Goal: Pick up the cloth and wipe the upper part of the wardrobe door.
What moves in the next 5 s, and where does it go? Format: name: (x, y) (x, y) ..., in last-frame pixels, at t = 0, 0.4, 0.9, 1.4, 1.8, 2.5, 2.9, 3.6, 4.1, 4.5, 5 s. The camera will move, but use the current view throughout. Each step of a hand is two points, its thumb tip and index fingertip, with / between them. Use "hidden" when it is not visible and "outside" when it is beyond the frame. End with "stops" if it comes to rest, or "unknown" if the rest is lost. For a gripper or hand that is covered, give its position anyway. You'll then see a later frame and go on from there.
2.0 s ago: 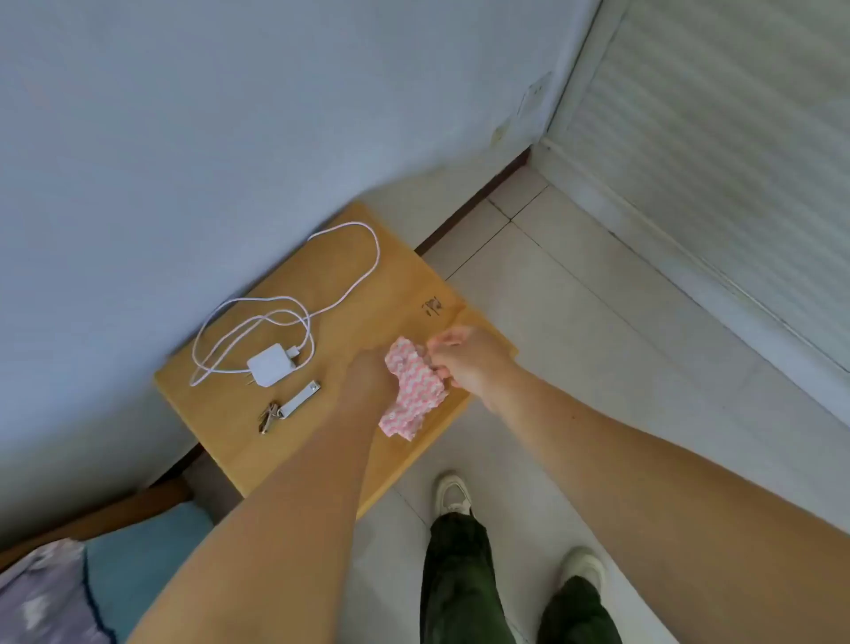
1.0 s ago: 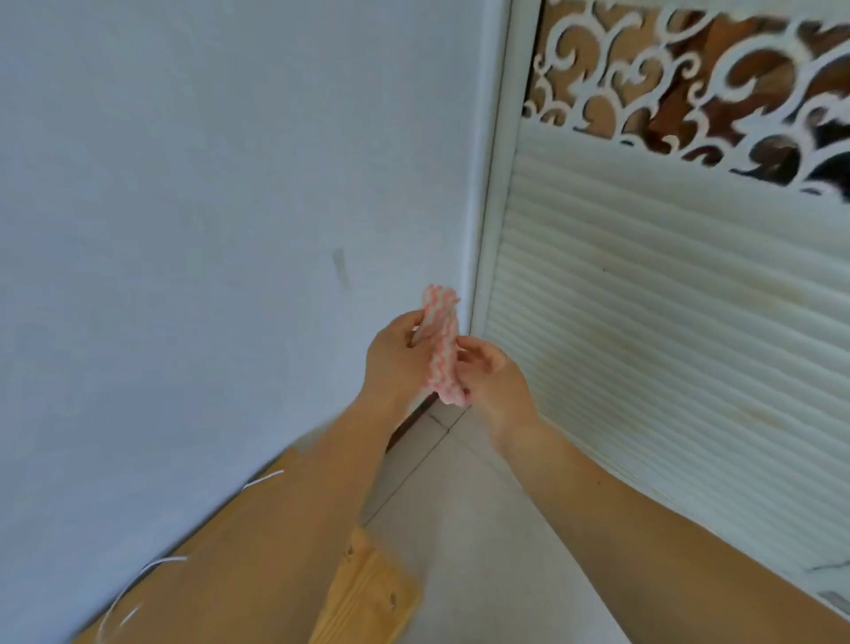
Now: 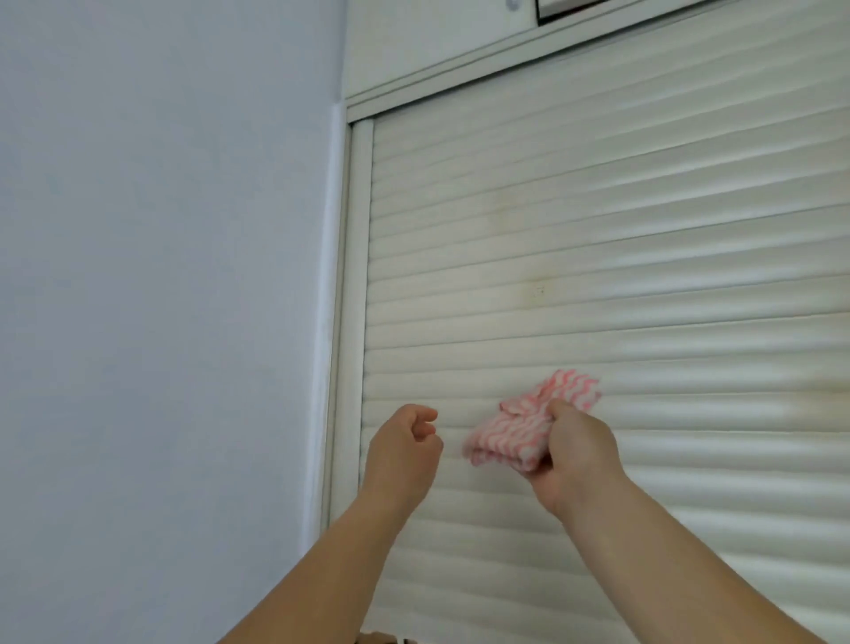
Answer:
pink and white patterned cloth: (529, 422) (516, 263) (464, 222) (441, 234) (390, 270) (446, 263) (528, 239) (444, 245) (573, 212) (457, 224) (599, 197)
left hand: (428, 432)/(437, 406) (396, 353)/(408, 337) (394, 310)/(409, 292) (351, 311)/(353, 268) (350, 312)/(340, 271) (382, 300)/(393, 258) (388, 300)/(406, 260) (392, 297)/(395, 252) (407, 284)/(410, 255) (422, 285)/(416, 261) (427, 275)/(421, 261)
right hand: (533, 410)/(507, 406) (503, 257)/(507, 249) (445, 242)/(454, 205) (421, 242)/(418, 219) (361, 294)/(362, 276) (426, 281)/(423, 258) (504, 253)/(513, 223) (423, 263)/(421, 239) (543, 221)/(559, 197) (438, 240)/(434, 214) (572, 205)/(583, 194)

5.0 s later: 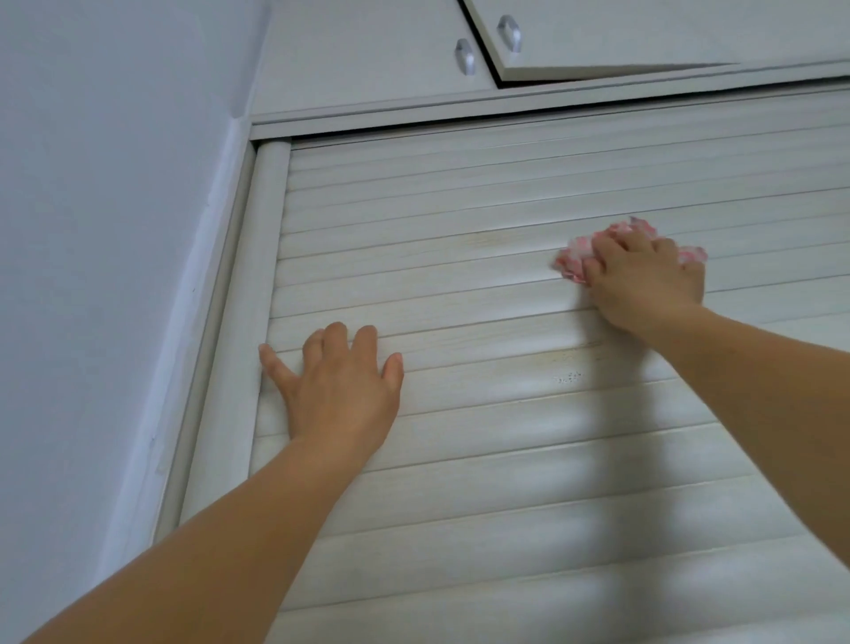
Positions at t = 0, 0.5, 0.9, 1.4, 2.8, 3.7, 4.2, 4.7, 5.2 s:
pink and white patterned cloth: (624, 250) (450, 255) (559, 231) (385, 251) (482, 319) (551, 360) (563, 359) (588, 349) (573, 355)
left hand: (390, 344)/(372, 324) (424, 345)/(406, 306) (422, 340)/(405, 303) (392, 331)/(395, 340) (408, 402)/(404, 356) (393, 417)/(399, 370) (371, 433)/(387, 387) (379, 434)/(392, 387) (342, 444)/(361, 391)
right hand: (592, 256)/(593, 249) (417, 274)/(414, 244) (528, 240)/(536, 225) (360, 264)/(358, 245) (454, 338)/(444, 301) (535, 398)/(545, 370) (539, 358)/(536, 351) (585, 334)/(591, 321) (568, 330)/(573, 329)

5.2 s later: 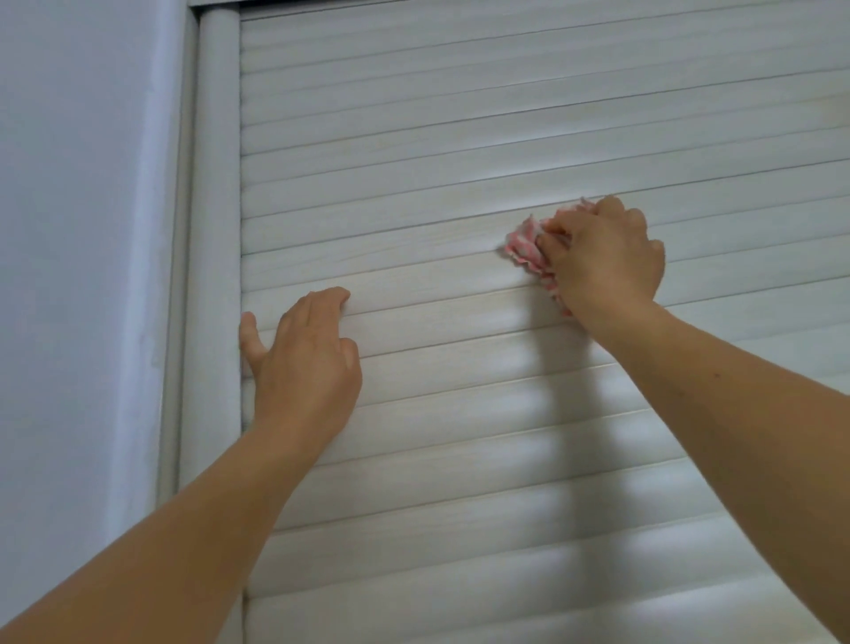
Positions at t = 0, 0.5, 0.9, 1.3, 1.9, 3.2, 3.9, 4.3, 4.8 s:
pink and white patterned cloth: (547, 248) (385, 272) (356, 320) (576, 276) (607, 275) (512, 331) (405, 325) (349, 432) (299, 464)
left hand: (326, 335)/(341, 287) (227, 393)/(248, 305) (247, 411)/(256, 316) (315, 403)/(356, 323) (375, 376)/(414, 302) (343, 417)/(373, 318) (232, 444)/(248, 337) (212, 458)/(259, 353) (241, 452)/(277, 366)
right hand: (544, 222)/(549, 224) (393, 265)/(397, 256) (367, 363)/(357, 354) (585, 289)/(570, 259) (617, 286)/(599, 253) (514, 365)/(502, 352) (397, 338)/(389, 317) (359, 465)/(334, 446) (303, 492)/(289, 481)

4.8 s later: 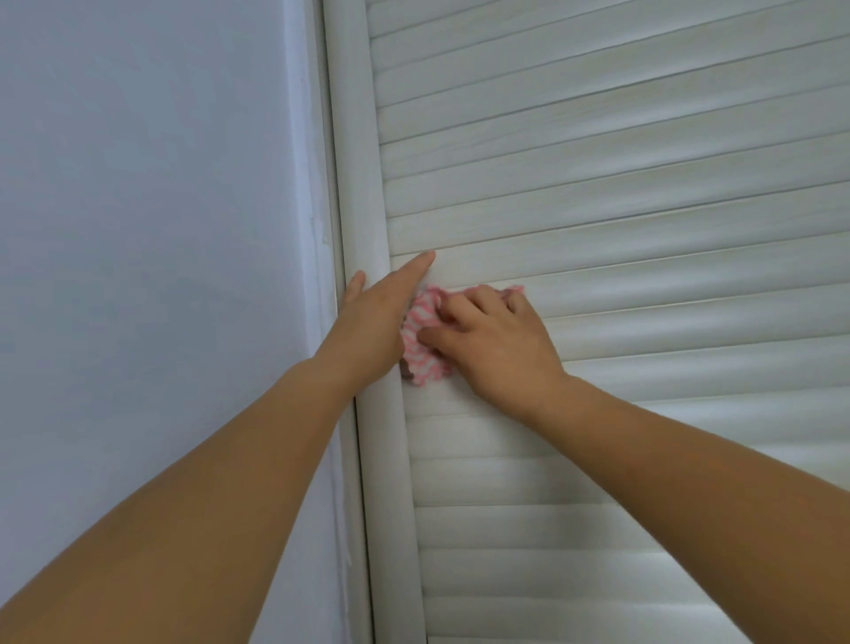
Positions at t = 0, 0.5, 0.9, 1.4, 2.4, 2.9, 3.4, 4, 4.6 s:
pink and white patterned cloth: (442, 327) (527, 367) (687, 290) (657, 285) (698, 385) (830, 340) outside (728, 410) outside
left hand: (402, 312)/(425, 244) (443, 321)/(466, 279) (484, 368)/(469, 285) (478, 374)/(467, 286) (607, 356)/(614, 302) (614, 359)/(613, 309) (634, 359)/(610, 314) (622, 345)/(628, 307) (646, 368)/(630, 303)
right hand: (449, 346)/(432, 341) (535, 399)/(505, 369) (683, 306)/(689, 271) (635, 329)/(622, 312) (706, 424)/(671, 396) (794, 367)/(775, 336) outside (728, 443)/(698, 429) outside

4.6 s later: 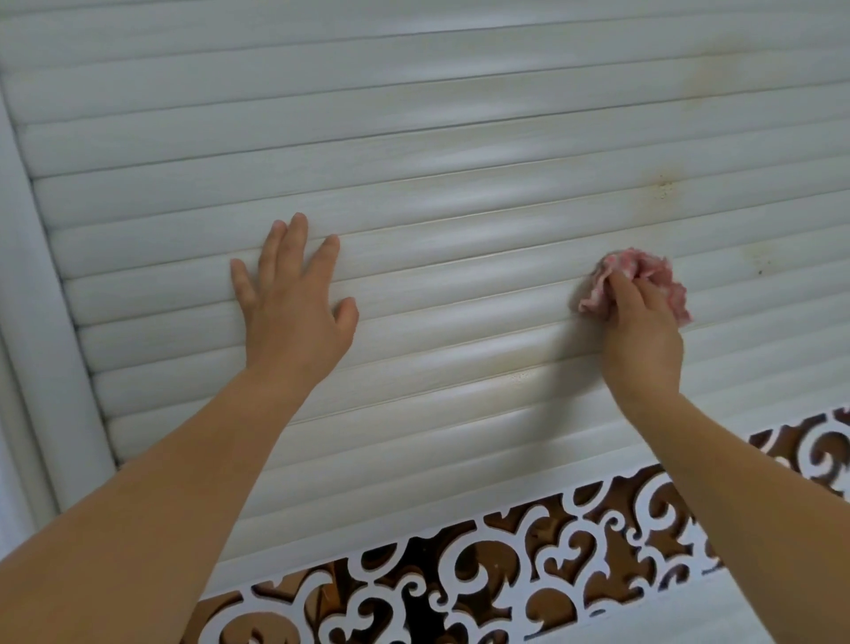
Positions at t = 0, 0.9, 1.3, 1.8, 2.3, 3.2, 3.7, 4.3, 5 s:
pink and white patterned cloth: (632, 281) (436, 361) (616, 325) (391, 368) (612, 322) (411, 401) (605, 343) (381, 405) (582, 394)
left hand: (343, 293)/(327, 232) (318, 351)/(360, 303) (352, 355)/(359, 305) (333, 357)/(356, 306) (338, 353)/(358, 298) (337, 358)/(358, 305) (334, 353)/(360, 298) (340, 357)/(360, 299) (330, 360)/(357, 297)
right hand: (626, 318)/(614, 272) (442, 390)/(421, 371) (615, 361)/(591, 307) (380, 398)/(369, 378) (593, 344)/(584, 301) (416, 422)/(401, 402) (600, 334)/(596, 315) (373, 431)/(364, 410) (570, 408)/(562, 395)

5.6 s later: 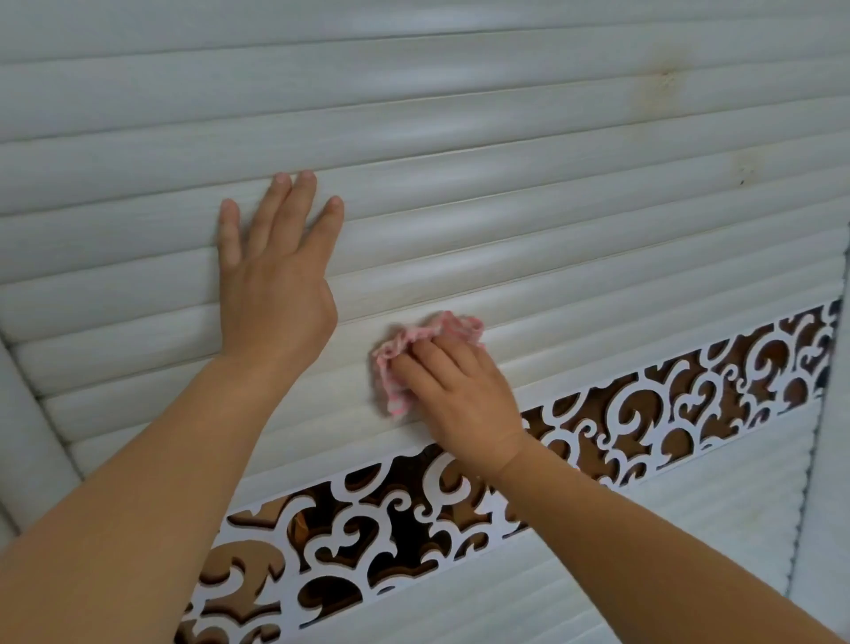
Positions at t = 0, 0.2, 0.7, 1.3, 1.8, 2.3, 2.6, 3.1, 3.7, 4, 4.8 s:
pink and white patterned cloth: (421, 349) (554, 316) (462, 294) (229, 355) (162, 446) (378, 373) (224, 462) (498, 382) (581, 320) (527, 325) (620, 184)
left hand: (296, 274)/(327, 197) (292, 271)/(326, 193) (226, 278)/(280, 211) (89, 335)/(168, 271) (91, 358)/(172, 299) (87, 373)/(173, 315) (154, 415)/(232, 358) (266, 381)/(327, 352) (402, 336)/(444, 313) (469, 302)/(478, 294) (529, 204)/(538, 204)
right hand: (420, 390)/(396, 350) (529, 349)/(526, 315) (447, 308)/(443, 295) (214, 384)/(197, 360) (179, 469)/(145, 446) (350, 394)/(353, 363) (214, 520)/(192, 472) (494, 422)/(477, 364) (566, 362)/(582, 286) (519, 382)/(498, 318) (598, 220)/(594, 155)

